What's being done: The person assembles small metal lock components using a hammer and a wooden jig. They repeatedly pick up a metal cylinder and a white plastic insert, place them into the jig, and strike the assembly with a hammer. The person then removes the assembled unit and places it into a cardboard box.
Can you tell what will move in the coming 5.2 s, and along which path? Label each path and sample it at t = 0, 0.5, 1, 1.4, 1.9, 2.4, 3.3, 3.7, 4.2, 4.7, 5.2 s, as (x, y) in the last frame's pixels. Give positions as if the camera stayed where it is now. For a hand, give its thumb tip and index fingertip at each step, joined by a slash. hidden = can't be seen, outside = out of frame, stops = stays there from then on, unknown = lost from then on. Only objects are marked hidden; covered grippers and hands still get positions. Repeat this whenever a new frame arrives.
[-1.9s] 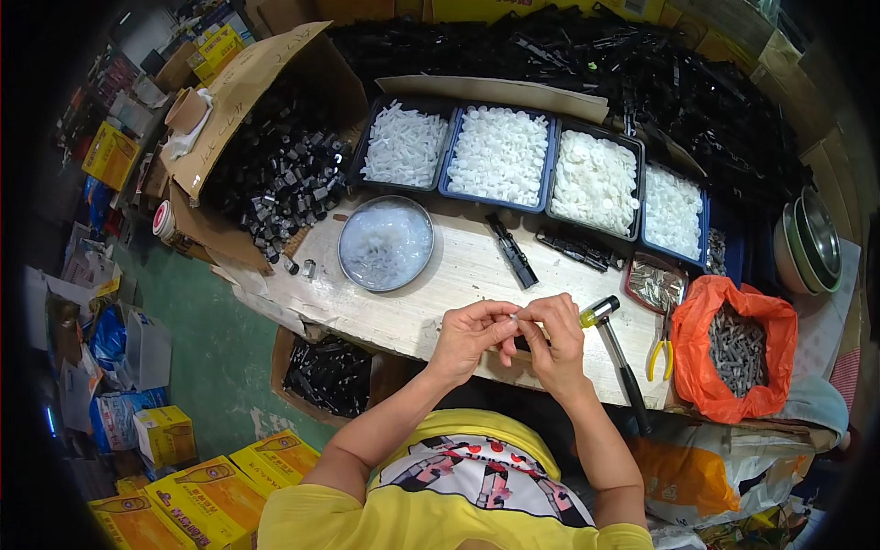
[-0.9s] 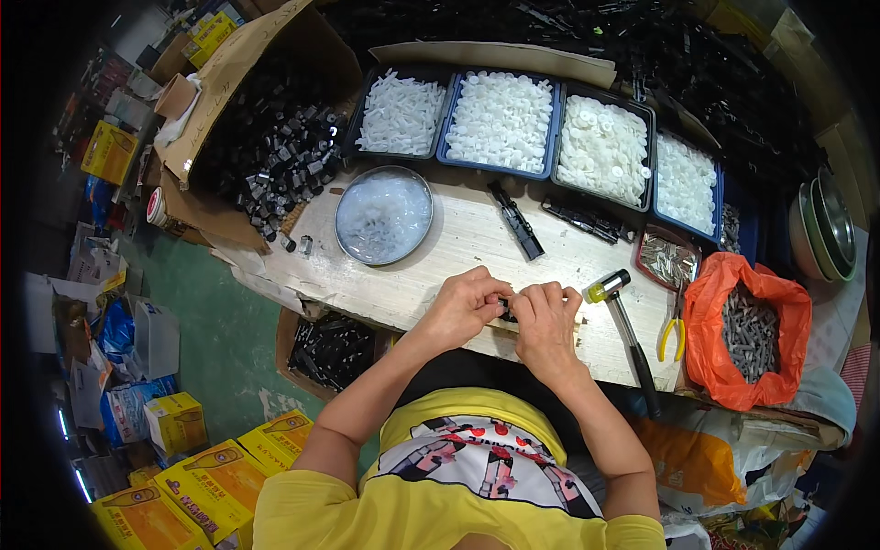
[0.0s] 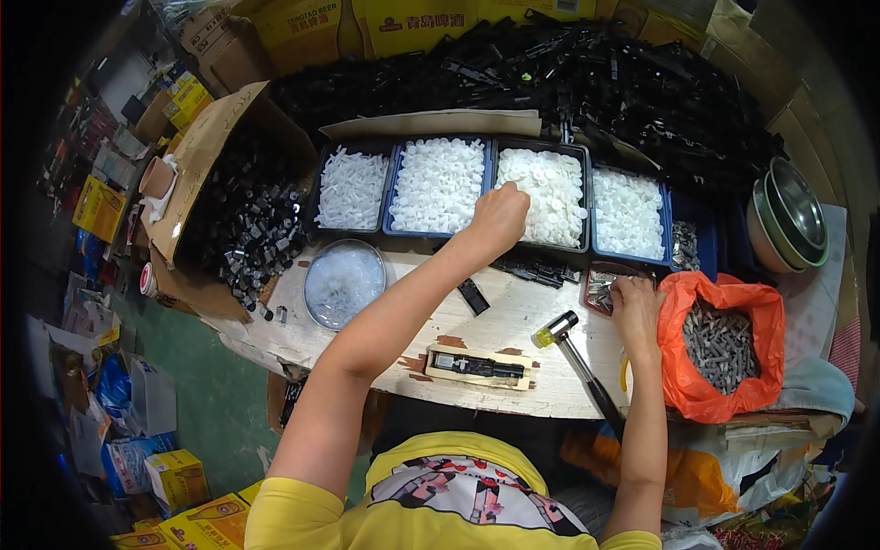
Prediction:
small white plastic insert: hidden (514, 298) (489, 360) (485, 353) (472, 362) hidden hidden hidden hidden hidden hidden
small white plastic insert: hidden hidden hidden hidden hidden hidden hidden (553, 297) (504, 342) (489, 345) (482, 363)
thin metal pin: hidden (557, 313) (494, 352) (486, 349) hidden hidden hidden hidden hidden hidden hidden
thin metal pin: hidden hidden hidden hidden hidden hidden hidden (587, 310) (514, 333) (493, 344) hidden
left hand: (517, 213)/(511, 211) (502, 292)/(508, 288) (479, 358)/(484, 352) (474, 354)/(481, 350) (467, 373)/(472, 354) (473, 372)/(481, 355) (619, 210)/(618, 209) (544, 298)/(552, 287) (495, 343)/(500, 334) (475, 346)/(480, 340) (471, 372)/(471, 364)
right hand: (620, 297)/(617, 289) (572, 314)/(573, 309) (507, 355)/(502, 346) (499, 353)/(494, 344) (492, 375)/(486, 367) (533, 351)/(532, 343) (613, 296)/(612, 292) (598, 307)/(595, 301) (523, 331)/(517, 329) (499, 353)/(500, 347) (495, 371)/(496, 370)

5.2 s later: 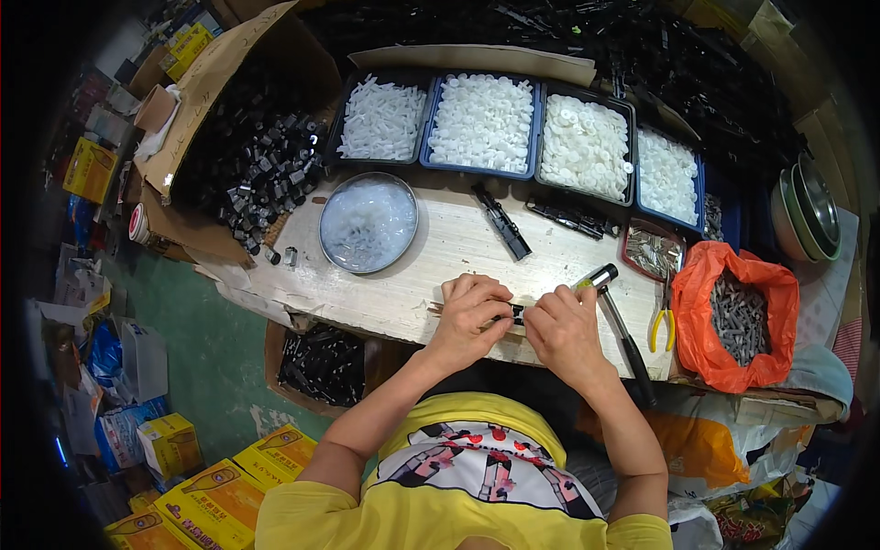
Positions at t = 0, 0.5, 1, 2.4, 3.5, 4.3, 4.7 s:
grey plastic rod: hidden hidden hidden (744, 315) (510, 302) (552, 322) (544, 319)
left hand: (505, 323)/(506, 314) (505, 322)/(508, 314) (515, 329)/(519, 317) (352, 221)/(348, 214) (475, 298)/(474, 285) (514, 325)/(516, 301) (514, 324)/(518, 302)
right hand: (532, 322)/(534, 322) (536, 317)/(535, 313) (723, 331)/(735, 319) (749, 312)/(746, 302) (526, 310)/(524, 291) (575, 323)/(575, 326) (560, 320)/(562, 325)

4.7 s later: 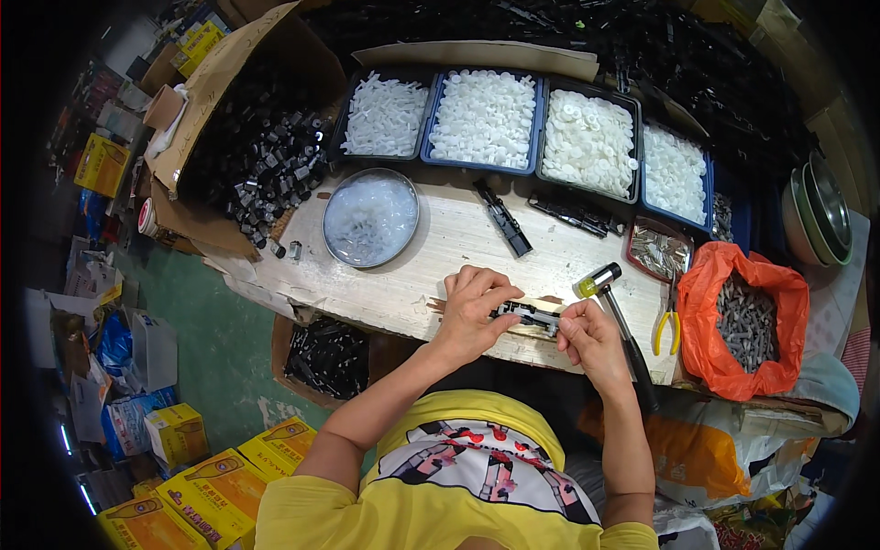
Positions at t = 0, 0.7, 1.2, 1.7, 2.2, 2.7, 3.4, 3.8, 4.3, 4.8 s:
yellow-faced mallet with black handle: (622, 323) (622, 323) (622, 323) (622, 323) (622, 323) (622, 327) (591, 362) (570, 339) (540, 324) (627, 337)
black plastic housing cover: (567, 216) (567, 216) (561, 218) (559, 291) (506, 307) (527, 311) stops
left hand: (515, 322)/(518, 299) (513, 321)/(512, 319) (513, 324)/(514, 318) (473, 314)/(471, 306) (463, 316)/(460, 300) (477, 319)/(512, 311) (485, 321)/(520, 315) (480, 310)/(508, 272) (452, 326)/(445, 274) (515, 329)/(536, 299)
right hand: (561, 320)/(563, 325) (561, 317)/(569, 320) (575, 231)/(573, 224) (552, 310)/(562, 281) (507, 324)/(509, 302) (611, 318)/(618, 298) (570, 350)/(580, 341) (551, 322)/(557, 313) (510, 297)/(522, 293) (597, 312)/(605, 300)

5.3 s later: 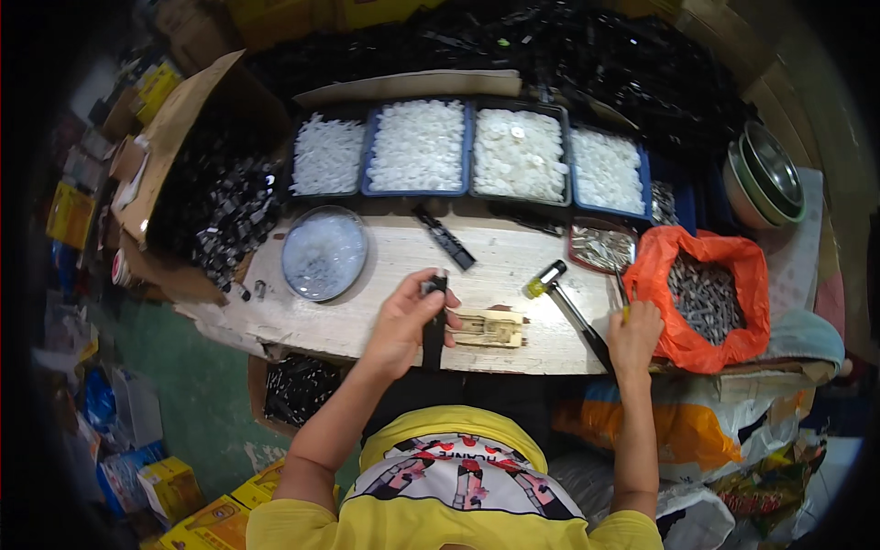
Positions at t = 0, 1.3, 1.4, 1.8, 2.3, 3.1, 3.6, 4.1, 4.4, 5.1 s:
yellow-handled pliers: (624, 307) (435, 374) (471, 347) (620, 291) (608, 298) stops
long black plastic housing: (435, 324) (381, 396) (354, 396) hidden hidden hidden hidden hidden hidden hidden
long black plastic housing: (445, 239) (445, 239) (445, 239) (445, 239) (432, 246) (454, 327) (431, 328) (418, 323) (444, 324) (444, 324)
black plastic housing cover: (435, 324) (391, 394) (361, 394) hidden hidden hidden hidden hidden hidden hidden
small silver metal cylinder: (260, 289) (260, 289) (260, 289) (260, 289) (265, 299) (417, 321) (434, 320) stops
left hand: (437, 296)/(441, 273) (398, 373)/(414, 375) (369, 381)/(371, 370) (282, 322)/(273, 322) (278, 304)/(271, 292) (412, 320)/(410, 308) (435, 316)/(433, 312) (433, 317)/(431, 315) (426, 254)/(419, 249) (425, 155)/(422, 154)
right hand: (616, 312)/(626, 313) (462, 380)/(473, 368) (490, 352)/(503, 343) (619, 289)/(629, 282) (468, 263)/(449, 253) (448, 342)/(438, 314) (465, 322)/(459, 309) (464, 320)/(459, 309) (567, 254)/(567, 245) (601, 241)/(603, 237)

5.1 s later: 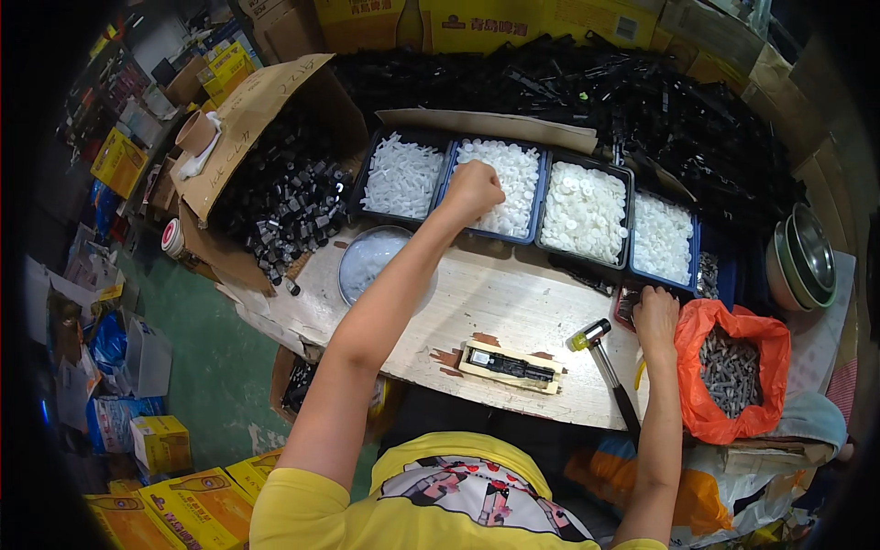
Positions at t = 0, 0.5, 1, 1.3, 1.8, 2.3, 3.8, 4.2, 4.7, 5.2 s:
small white plastic insert: hidden (493, 254) (533, 351) (526, 356) (515, 353) (504, 361) hidden hidden hidden hidden
thin metal pin: hidden hidden (564, 344) (532, 352) (520, 349) hidden hidden hidden hidden hidden
left hand: (495, 195)/(491, 193) (492, 257)/(497, 245) (528, 357)/(537, 336) (524, 365)/(530, 332) (511, 361)/(518, 342) (488, 356)/(497, 337) (490, 364)/(490, 348) stops
right hand: (643, 303)/(646, 299) (636, 307)/(636, 303) (576, 335)/(578, 335) (539, 350)/(542, 350) (525, 359)/(528, 351) (513, 362)/(514, 357) (508, 374)/(500, 363) (506, 367)/(504, 359) stops

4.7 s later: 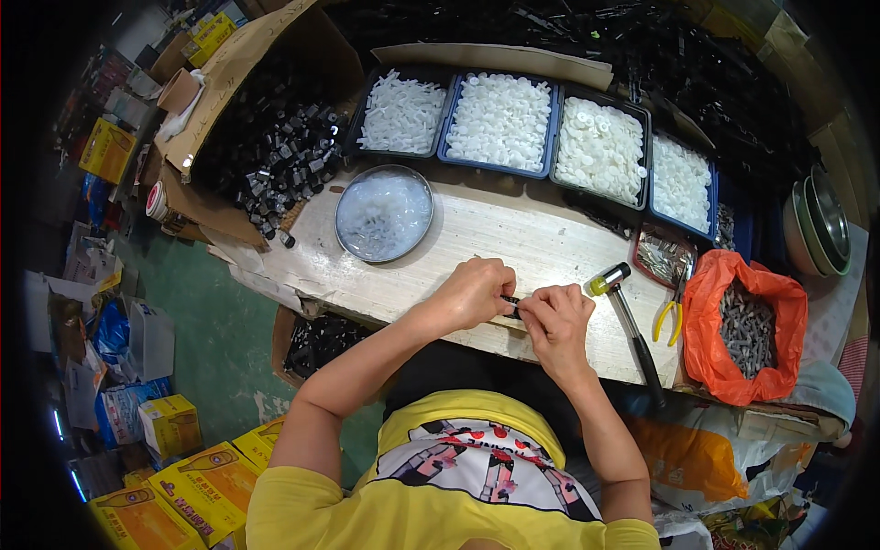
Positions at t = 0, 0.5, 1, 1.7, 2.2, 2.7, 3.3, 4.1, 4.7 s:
small white plastic insert: hidden hidden hidden hidden hidden (586, 138) (547, 302) (538, 310) (514, 307)
left hand: (507, 308)/(504, 293) (503, 310)/(505, 294) (503, 308)/(506, 294) (509, 308)/(506, 293) (585, 168)/(581, 164) (589, 144)/(589, 146) (542, 304)/(552, 296) (531, 316)/(538, 311) (509, 325)/(516, 298)
right hand: (524, 314)/(523, 307) (519, 312)/(523, 305) (522, 311)/(525, 305) (631, 274)/(632, 267) (660, 267)/(660, 263) (663, 258)/(664, 255) (576, 307)/(557, 290) (555, 319)/(541, 303) (532, 321)/(531, 315)

